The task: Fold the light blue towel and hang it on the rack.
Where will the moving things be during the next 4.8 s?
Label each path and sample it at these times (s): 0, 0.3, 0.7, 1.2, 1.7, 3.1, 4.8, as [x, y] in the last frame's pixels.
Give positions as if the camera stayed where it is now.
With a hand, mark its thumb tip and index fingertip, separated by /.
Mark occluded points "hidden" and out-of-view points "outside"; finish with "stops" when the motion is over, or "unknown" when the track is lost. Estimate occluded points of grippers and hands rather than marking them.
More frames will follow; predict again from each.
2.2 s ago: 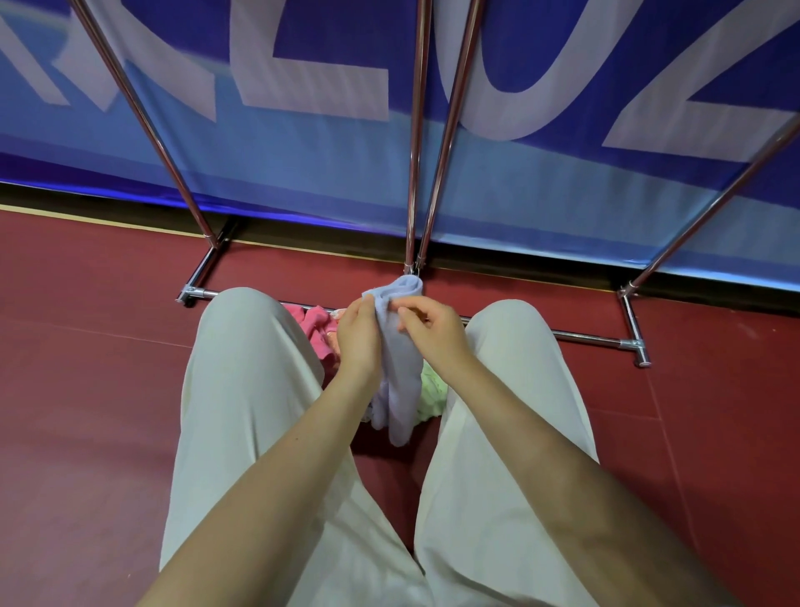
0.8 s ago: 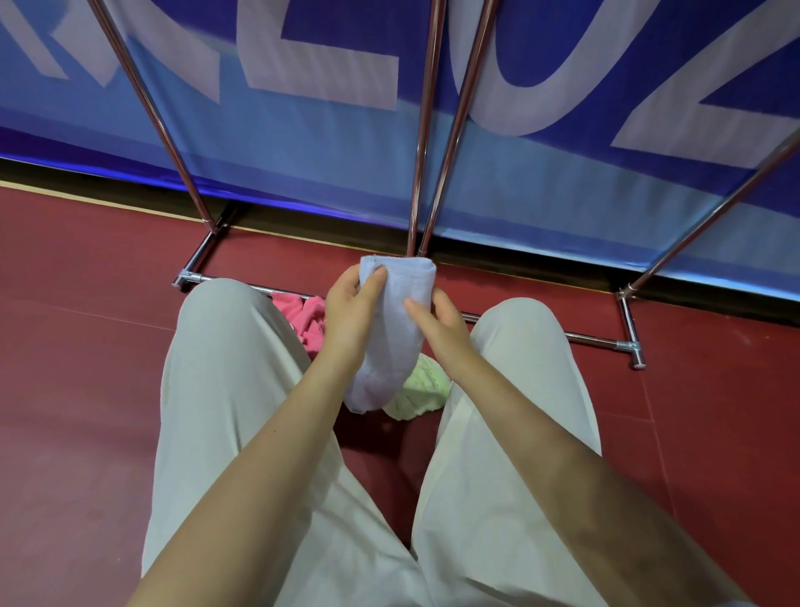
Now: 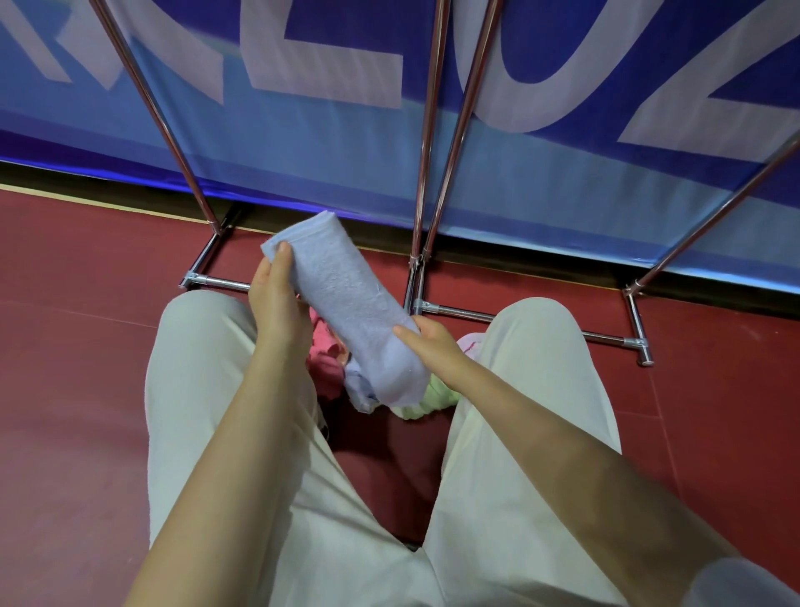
light blue towel: [354, 304] [379, 345] [407, 348] [468, 199] outside outside outside
left hand: [290, 247]/[303, 246] [290, 292]/[301, 289] [329, 337]/[328, 319] [434, 140]/[458, 142] outside outside outside
right hand: [394, 327]/[391, 328] [404, 337]/[407, 344] [426, 323]/[431, 336] [466, 131]/[468, 147] outside outside outside

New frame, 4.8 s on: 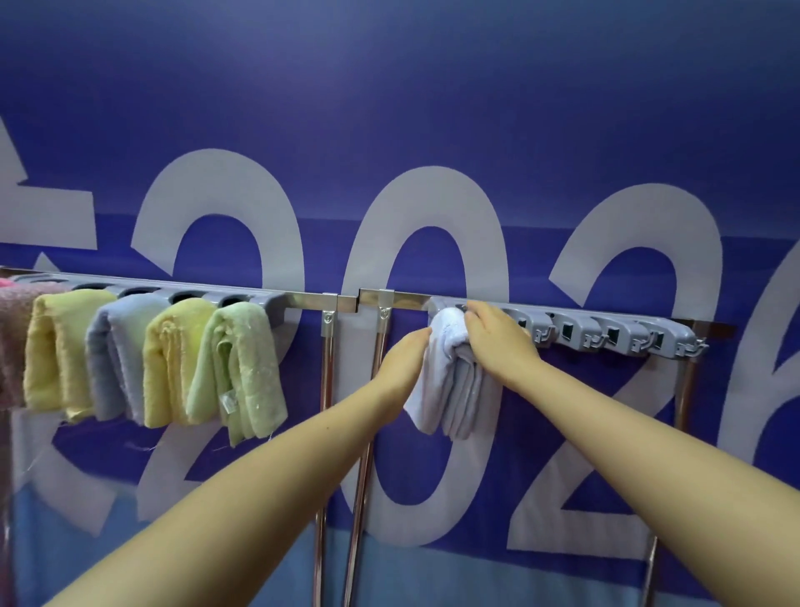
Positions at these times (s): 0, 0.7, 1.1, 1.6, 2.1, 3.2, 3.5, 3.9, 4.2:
light blue towel: [448, 373] [435, 469] [435, 469] [435, 469] [435, 469] [435, 469] [435, 469] hidden hidden
left hand: [434, 338]/[445, 346] [193, 558]/[210, 583] outside outside outside outside outside outside outside
right hand: [473, 311]/[461, 311] [260, 592]/outside outside outside outside outside outside outside outside

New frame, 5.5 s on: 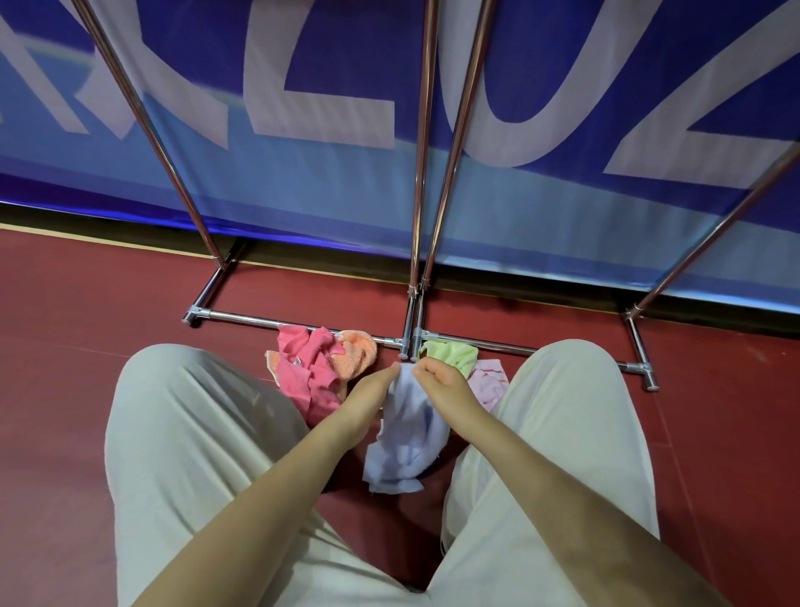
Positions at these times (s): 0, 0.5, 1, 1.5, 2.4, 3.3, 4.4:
light blue towel: [405, 429] [390, 416] [384, 418] [407, 415] [388, 409] [412, 435] [379, 403]
left hand: [399, 363]/[408, 382] [375, 345]/[384, 346] [258, 322]/[266, 312] [374, 332]/[363, 357] [362, 338]/[368, 352] [395, 372]/[409, 358] [299, 342]/[296, 351]
right hand: [418, 372]/[414, 380] [399, 377]/[418, 396] [395, 401]/[428, 404] [412, 359]/[410, 365] [397, 380]/[418, 395] [411, 373]/[405, 377] [410, 379]/[415, 392]

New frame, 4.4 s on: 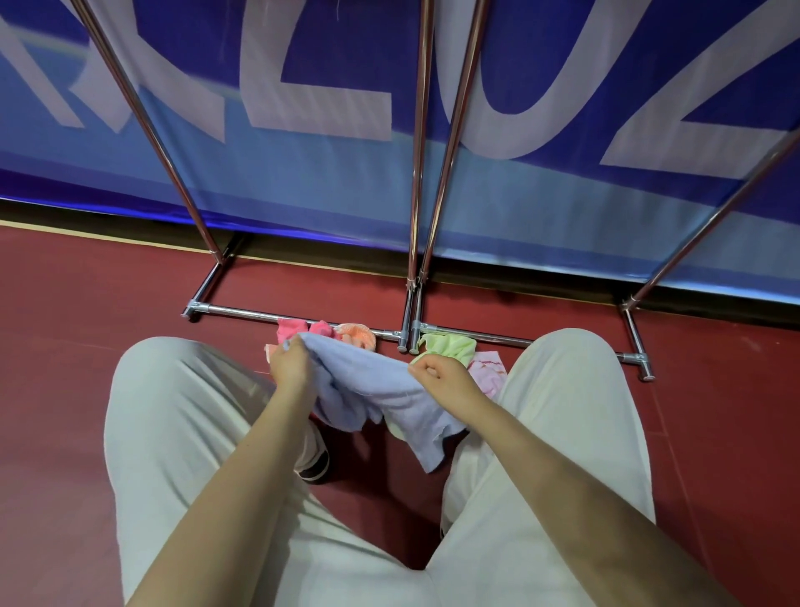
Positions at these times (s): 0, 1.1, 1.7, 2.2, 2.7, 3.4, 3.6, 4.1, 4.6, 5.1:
light blue towel: [379, 392] [383, 397] [398, 416] [381, 404] [396, 395] [404, 402] [410, 397] [410, 397] [411, 398] [388, 393]
left hand: [299, 333]/[297, 342] [343, 335]/[355, 350] [348, 327]/[362, 351] [380, 339]/[375, 353] [374, 336]/[382, 341] [382, 343]/[392, 341] [394, 342]/[405, 346] [401, 339]/[414, 341] [401, 340]/[409, 332] [365, 321]/[375, 309]
right hand: [410, 368]/[414, 380] [415, 361]/[425, 379] [421, 353]/[415, 349] [409, 365]/[399, 360] [409, 355]/[410, 362] [411, 351]/[407, 355] [403, 351]/[398, 356] [413, 336]/[412, 337] [414, 336]/[416, 339] [406, 352]/[404, 357]

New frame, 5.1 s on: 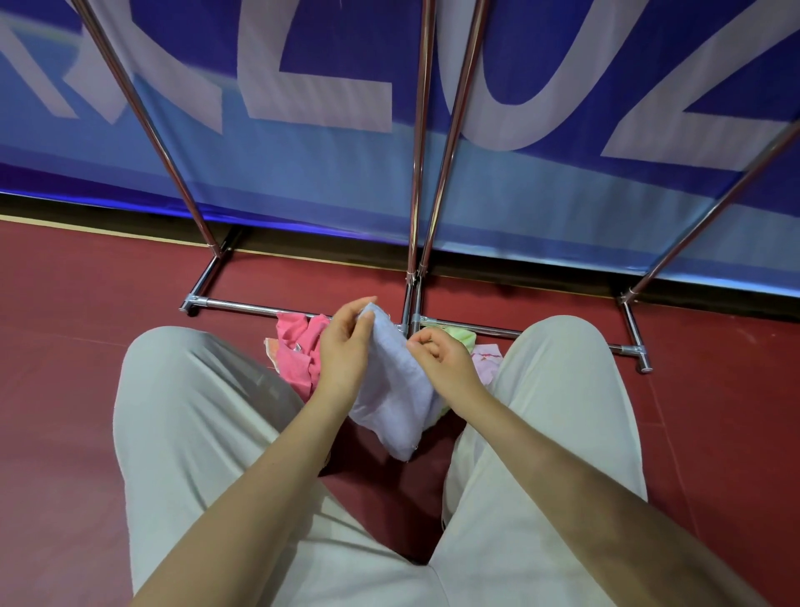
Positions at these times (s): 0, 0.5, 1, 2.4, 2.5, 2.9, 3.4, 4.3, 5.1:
light blue towel: [391, 386] [348, 375] [352, 370] [342, 366] [345, 365] [345, 360] [407, 335] [407, 356] [398, 359]
left hand: [368, 313]/[377, 301] [264, 286]/[265, 270] [266, 282]/[275, 265] [260, 286]/[268, 266] [264, 288]/[274, 267] [262, 293]/[271, 276] [284, 298]/[293, 283] [325, 325]/[326, 320] [379, 306]/[388, 296]
right hand: [409, 344]/[407, 349] [400, 374]/[427, 388] [420, 367]/[438, 367] [430, 372]/[436, 381] [435, 368]/[436, 376] [440, 367]/[442, 369] [506, 280]/[505, 288] [469, 297]/[465, 298] [403, 292]/[398, 297]

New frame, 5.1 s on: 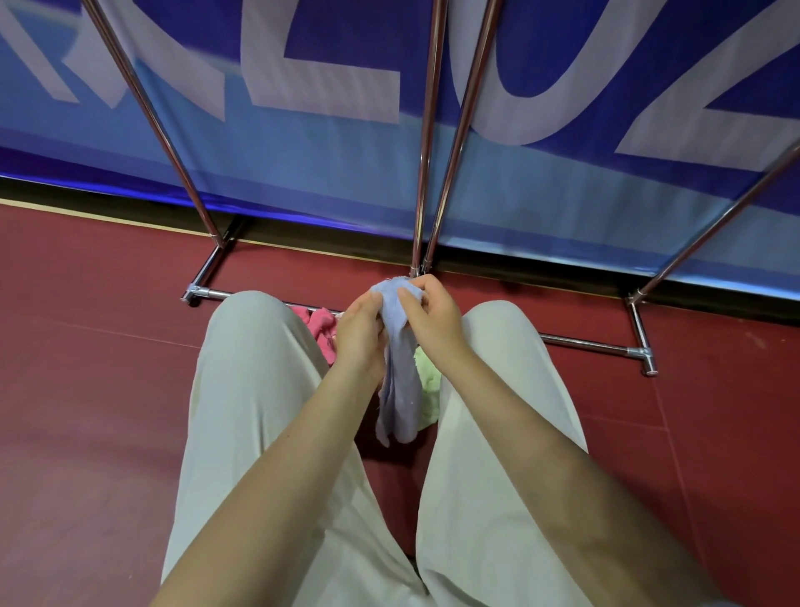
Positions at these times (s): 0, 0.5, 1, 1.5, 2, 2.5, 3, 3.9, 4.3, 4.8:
light blue towel: [400, 360] [402, 362] [408, 365] [413, 367] [385, 349] [409, 349] [376, 356] [394, 355] [407, 352] [405, 344]
left hand: [381, 305]/[391, 295] [392, 302]/[399, 294] [401, 302]/[417, 301] [413, 301]/[428, 296] [362, 291]/[371, 288] [376, 308]/[387, 300] [337, 308]/[345, 300] [357, 308]/[368, 300] [386, 300]/[396, 293] [384, 296]/[400, 287]
right hand: [407, 292]/[401, 296] [410, 299]/[405, 281] [413, 297]/[415, 300] [422, 297]/[427, 302] [404, 333]/[423, 343] [432, 327]/[436, 309] [429, 321]/[430, 324] [423, 304]/[431, 317] [412, 296]/[414, 306] [416, 304]/[401, 295]

